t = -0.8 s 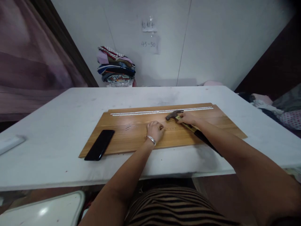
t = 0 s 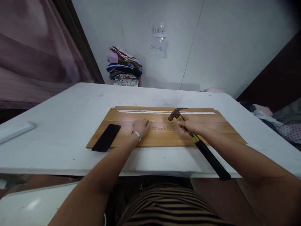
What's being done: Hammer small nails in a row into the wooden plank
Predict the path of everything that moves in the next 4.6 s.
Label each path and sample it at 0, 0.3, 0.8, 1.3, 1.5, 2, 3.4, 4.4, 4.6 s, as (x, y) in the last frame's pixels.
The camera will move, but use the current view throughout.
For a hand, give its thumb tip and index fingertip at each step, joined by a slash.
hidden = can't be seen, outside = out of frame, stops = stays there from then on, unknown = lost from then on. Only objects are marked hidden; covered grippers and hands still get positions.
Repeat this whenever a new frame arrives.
right hand: (176, 123)/(180, 123) (174, 122)/(178, 125) (173, 123)/(174, 124) (173, 123)/(174, 125) (173, 122)/(174, 123) (173, 122)/(174, 123) stops

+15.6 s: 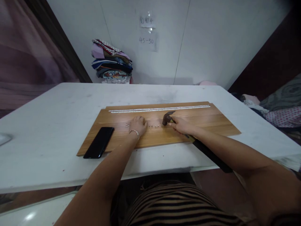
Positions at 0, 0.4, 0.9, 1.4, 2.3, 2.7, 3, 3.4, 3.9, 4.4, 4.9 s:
claw hammer with yellow and black handle: (194, 140) (194, 141) (194, 140) (194, 140) (194, 140) (194, 140) (192, 140) (170, 134) (139, 131) (129, 134) (134, 138)
left hand: (146, 122)/(145, 123) (146, 122)/(145, 123) (146, 122)/(144, 123) (146, 122)/(145, 123) (146, 122)/(145, 123) (146, 122)/(145, 122) (144, 120)/(144, 119) (164, 114)/(165, 116) (156, 111)/(153, 115) (156, 119)/(151, 126) (160, 124)/(156, 125)
right hand: (169, 124)/(169, 124) (170, 124)/(169, 124) (169, 124)/(169, 124) (169, 124)/(169, 123) (169, 124)/(169, 124) (169, 124)/(169, 124) (167, 123)/(168, 122) (163, 109)/(163, 110) (173, 113)/(170, 112) (190, 114)/(191, 114) (191, 114)/(191, 116)

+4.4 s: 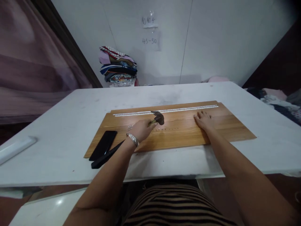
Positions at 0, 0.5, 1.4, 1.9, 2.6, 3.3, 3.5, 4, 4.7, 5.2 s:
claw hammer with yellow and black handle: (129, 138) (135, 142) stops
left hand: (156, 123)/(152, 129) (160, 128)/(157, 129) stops

